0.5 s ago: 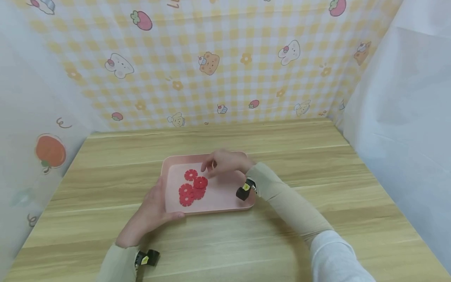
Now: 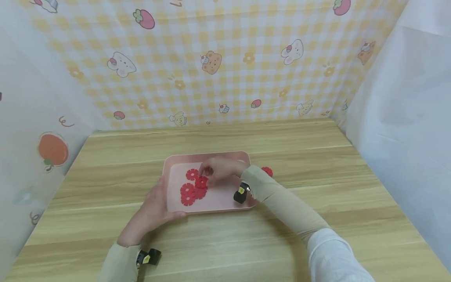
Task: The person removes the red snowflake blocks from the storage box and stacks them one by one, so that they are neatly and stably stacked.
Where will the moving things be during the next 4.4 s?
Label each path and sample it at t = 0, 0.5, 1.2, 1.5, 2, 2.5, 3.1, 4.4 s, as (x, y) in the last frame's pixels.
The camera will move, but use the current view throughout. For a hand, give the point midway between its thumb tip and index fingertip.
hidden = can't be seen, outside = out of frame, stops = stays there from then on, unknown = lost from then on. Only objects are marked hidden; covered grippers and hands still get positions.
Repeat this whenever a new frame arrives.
red snowflake block: (202, 183) (201, 182) (202, 182) (203, 180) (205, 178) (210, 176) (225, 171) (265, 166)
right hand: (200, 182) (197, 185) (198, 184) (199, 183) (203, 182) (207, 180) (221, 175) (261, 168)

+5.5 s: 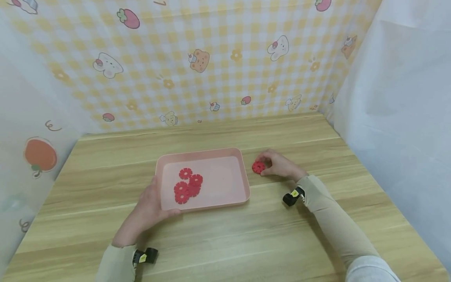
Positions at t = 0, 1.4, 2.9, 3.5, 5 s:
right hand: (256, 169) (251, 165) (216, 163) (199, 173) (191, 184)

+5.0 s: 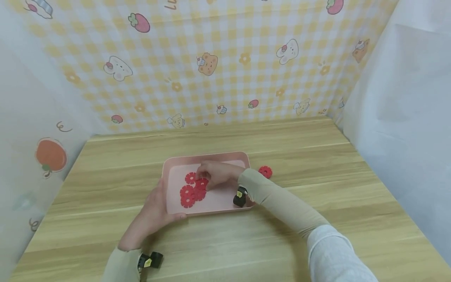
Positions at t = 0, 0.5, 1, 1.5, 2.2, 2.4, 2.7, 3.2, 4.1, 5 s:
red snowflake block: (202, 185) (203, 184) (204, 181) (210, 177) (227, 169) (232, 167) (244, 165) (262, 168) (265, 170) (265, 171)
right hand: (197, 187) (199, 187) (200, 185) (206, 181) (222, 172) (228, 170) (240, 166) (258, 170) stops

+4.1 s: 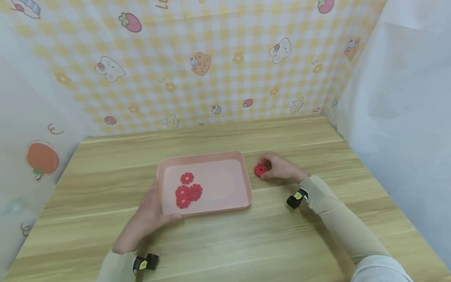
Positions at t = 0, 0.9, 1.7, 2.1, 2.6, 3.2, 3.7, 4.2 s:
right hand: (258, 172) (256, 170) (247, 160) (233, 162) (220, 166) (198, 174) (185, 180) (182, 181)

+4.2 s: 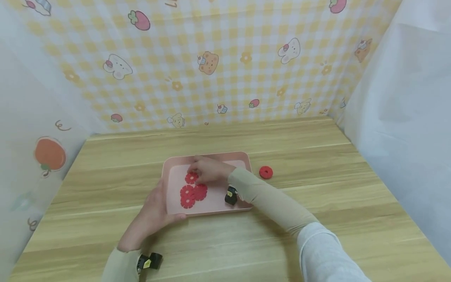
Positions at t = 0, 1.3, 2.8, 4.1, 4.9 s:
red snowflake block: (192, 179) (196, 177) (240, 163) (267, 171) (266, 171)
right hand: (187, 181) (191, 181) (236, 164) (264, 173) (263, 172)

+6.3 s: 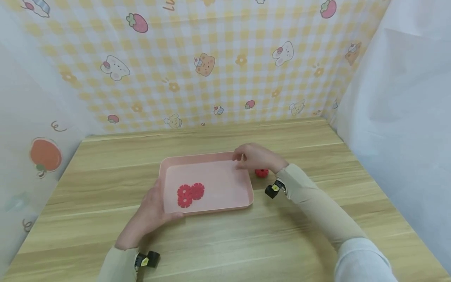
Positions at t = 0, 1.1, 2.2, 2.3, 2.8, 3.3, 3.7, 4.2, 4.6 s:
red snowflake block: (198, 190) (198, 190) (196, 189) (196, 188) (197, 182) (208, 173) (226, 164) (249, 161) (260, 166)
right hand: (231, 165) (199, 178) (191, 194) (191, 194) (193, 187) (205, 178) (221, 168) (246, 163) (257, 168)

